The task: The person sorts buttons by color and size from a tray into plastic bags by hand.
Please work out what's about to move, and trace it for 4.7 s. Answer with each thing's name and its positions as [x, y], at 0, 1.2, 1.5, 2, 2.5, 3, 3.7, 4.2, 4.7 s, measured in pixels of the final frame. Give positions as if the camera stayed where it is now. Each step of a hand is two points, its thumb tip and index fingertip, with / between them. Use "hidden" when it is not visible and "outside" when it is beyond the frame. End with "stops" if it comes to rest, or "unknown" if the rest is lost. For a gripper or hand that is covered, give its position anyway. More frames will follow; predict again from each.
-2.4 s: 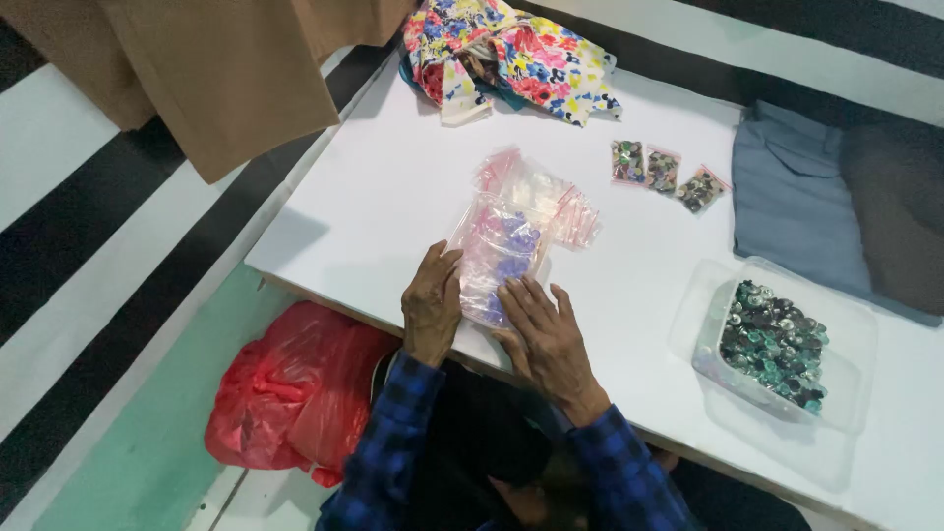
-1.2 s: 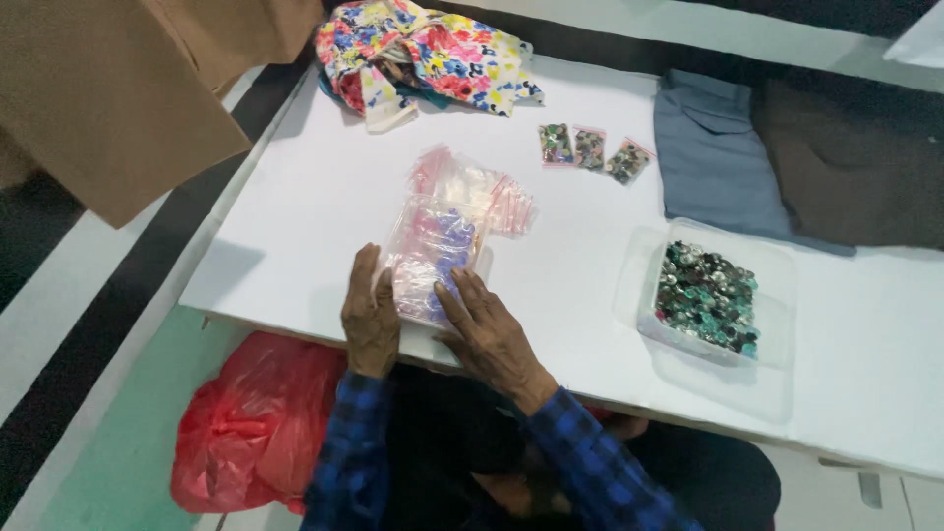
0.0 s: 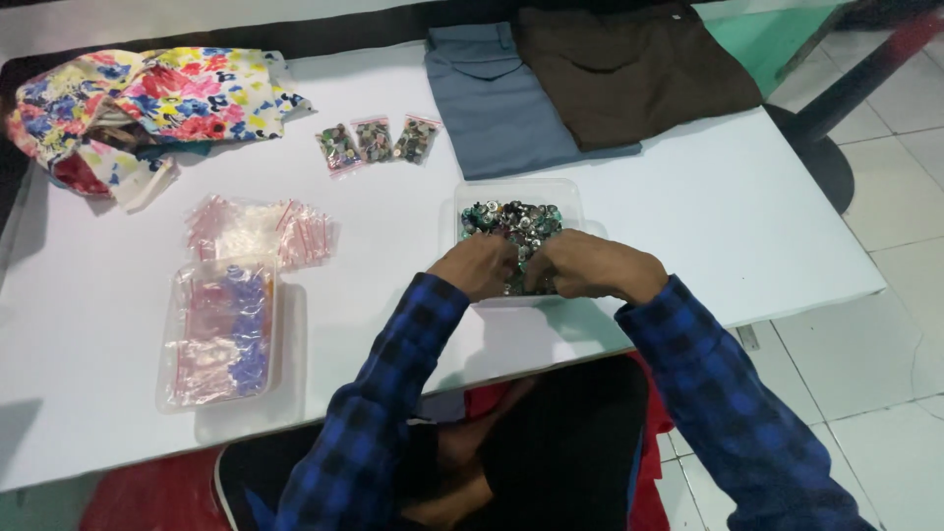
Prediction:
left hand: [507, 273]/[510, 269] [486, 266]/[491, 252] [485, 265]/[493, 239] [484, 268]/[496, 241] [498, 269]/[498, 274] [499, 263]/[501, 264] [500, 247]/[508, 244] stops
right hand: [553, 281]/[528, 295] [537, 271]/[530, 265] [525, 260]/[511, 257] [510, 240]/[502, 214] [531, 235]/[513, 225] [534, 261]/[528, 255] [523, 238]/[516, 231] [524, 248]/[513, 240] [525, 233]/[513, 229]

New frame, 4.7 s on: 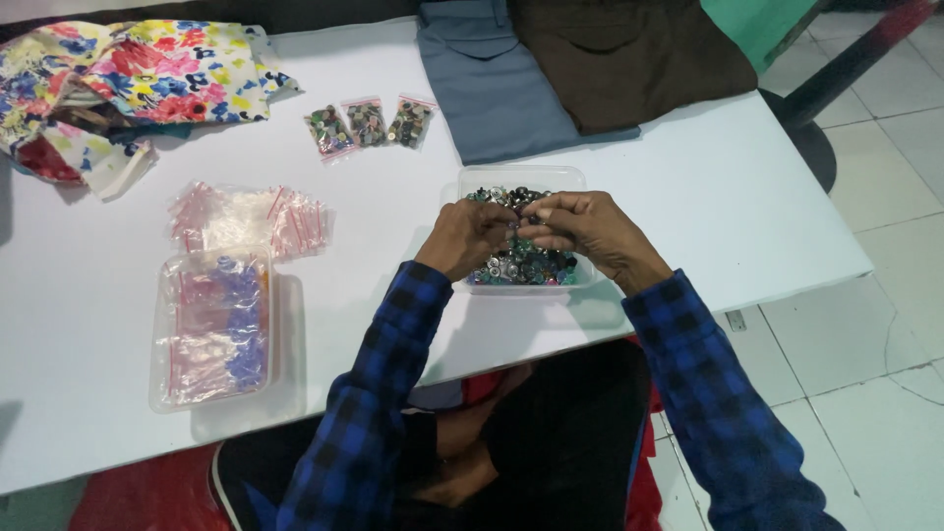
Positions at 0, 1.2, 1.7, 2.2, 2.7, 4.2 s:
left hand: [509, 235]/[521, 221] [515, 246]/[512, 240] [510, 240]/[516, 233] [508, 234]/[511, 231] [507, 238]/[510, 236] [516, 249]/[509, 244]
right hand: [536, 213]/[523, 209] [563, 274]/[560, 259] [567, 253]/[552, 249] [539, 255]/[543, 251] [543, 234]/[539, 229] [532, 221]/[527, 214]

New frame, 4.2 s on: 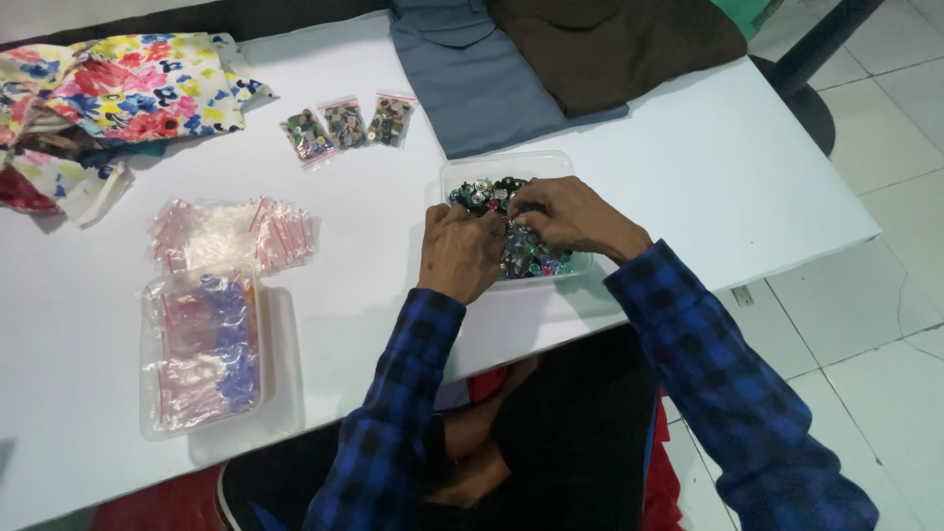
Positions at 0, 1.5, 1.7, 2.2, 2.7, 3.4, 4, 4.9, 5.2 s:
pair of small lavender buttons: hidden hidden hidden hidden hidden hidden hidden [453, 244] [416, 263]
left hand: [502, 249]/[496, 245] [490, 227]/[495, 222] [492, 228]/[495, 221] [490, 231]/[496, 226] [492, 231]/[496, 223] [500, 234]/[503, 220] [499, 235]/[500, 225] [449, 253]/[439, 239] [405, 277]/[396, 264]
right hand: [515, 220]/[510, 213] [537, 232]/[531, 217] [528, 241]/[522, 230] [518, 237]/[516, 231] [528, 260]/[528, 254] [503, 212]/[495, 216] [507, 219]/[497, 213] [461, 242]/[450, 209] [416, 270]/[408, 255]

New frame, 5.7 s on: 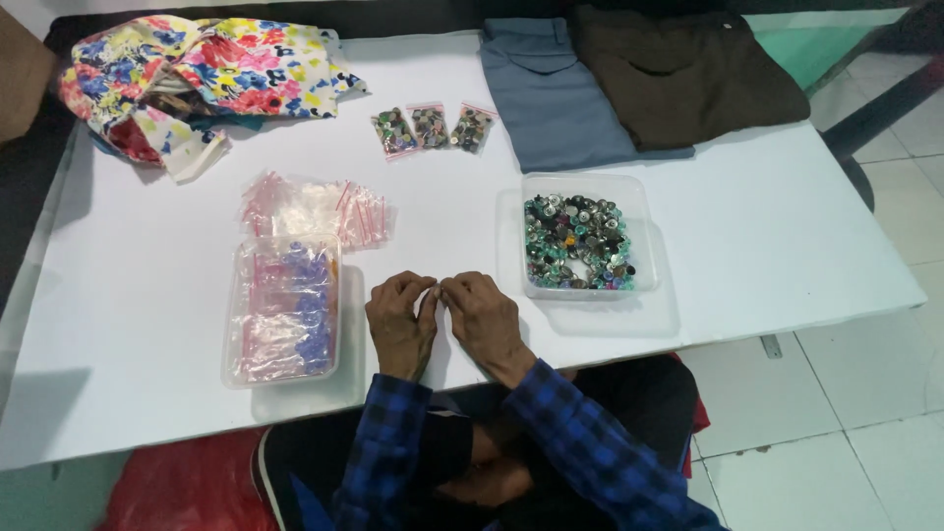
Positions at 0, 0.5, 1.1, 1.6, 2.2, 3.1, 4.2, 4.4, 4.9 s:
pair of small lavender buttons: [465, 274] [436, 289] [436, 289] [436, 289] [436, 289] [436, 289] [436, 289] [436, 289] hidden
left hand: [435, 288]/[436, 285] [437, 292]/[428, 271] [534, 251]/[547, 243] [530, 243]/[550, 241] [529, 236]/[558, 221] [537, 259]/[553, 257] [554, 247]/[564, 243] [555, 251]/[577, 223] [549, 215]/[571, 207]
right hand: [446, 291]/[444, 293] [453, 303]/[448, 278] [570, 273]/[570, 278] [593, 245]/[575, 247] [577, 283]/[565, 282] [596, 277]/[589, 273] [602, 273]/[586, 276] [589, 273]/[573, 278] [593, 260]/[568, 265]

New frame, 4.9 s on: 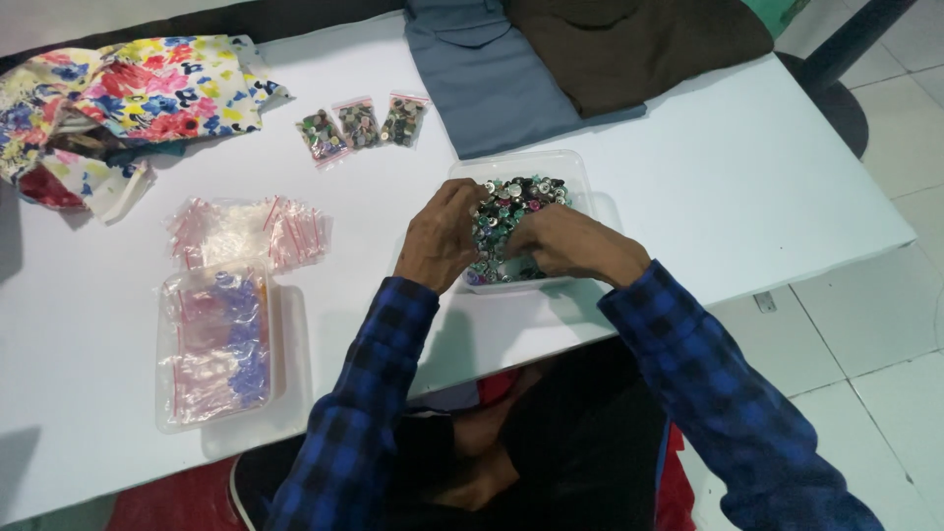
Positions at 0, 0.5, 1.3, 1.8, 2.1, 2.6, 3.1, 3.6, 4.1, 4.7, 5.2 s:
left hand: [470, 211]/[491, 199] [488, 233]/[497, 225] [489, 211]/[496, 208] [482, 217]/[497, 212] [481, 211]/[492, 213] [493, 246]/[492, 257] [483, 229]/[492, 234] [463, 228]/[478, 228] [483, 244]/[489, 239] [495, 228]/[491, 223] [476, 232]/[489, 212]
right hand: [530, 249]/[507, 258] [527, 228]/[505, 225] [545, 219]/[533, 216] [558, 237]/[543, 241] [569, 264]/[553, 260] [555, 252]/[539, 262] [540, 260]/[534, 269] [556, 225]/[516, 224] [529, 254]/[516, 240] [524, 217]/[515, 207] [528, 246]/[520, 236]

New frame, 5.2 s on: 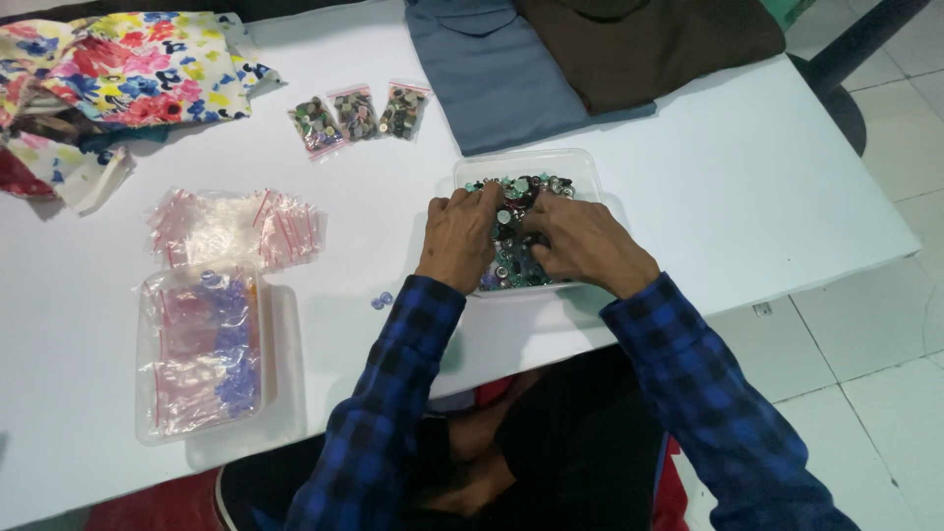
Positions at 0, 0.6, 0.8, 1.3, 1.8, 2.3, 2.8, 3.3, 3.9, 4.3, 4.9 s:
left hand: [480, 231]/[496, 211] [494, 241]/[506, 221] [495, 239]/[505, 215] [486, 233]/[508, 194] [479, 234]/[504, 196] [485, 211]/[505, 199] [485, 231]/[493, 230] [486, 236]/[500, 231] [503, 251]/[509, 255] [515, 265]/[515, 259] [488, 241]/[495, 245]
right hand: [536, 247]/[527, 236] [523, 242]/[522, 225] [531, 247]/[527, 230] [520, 280]/[509, 301] [539, 253]/[508, 243] [544, 211]/[527, 195] [542, 210]/[532, 200] [550, 218]/[528, 216] [562, 248]/[533, 243] [569, 246]/[554, 249] [552, 263]/[544, 256]

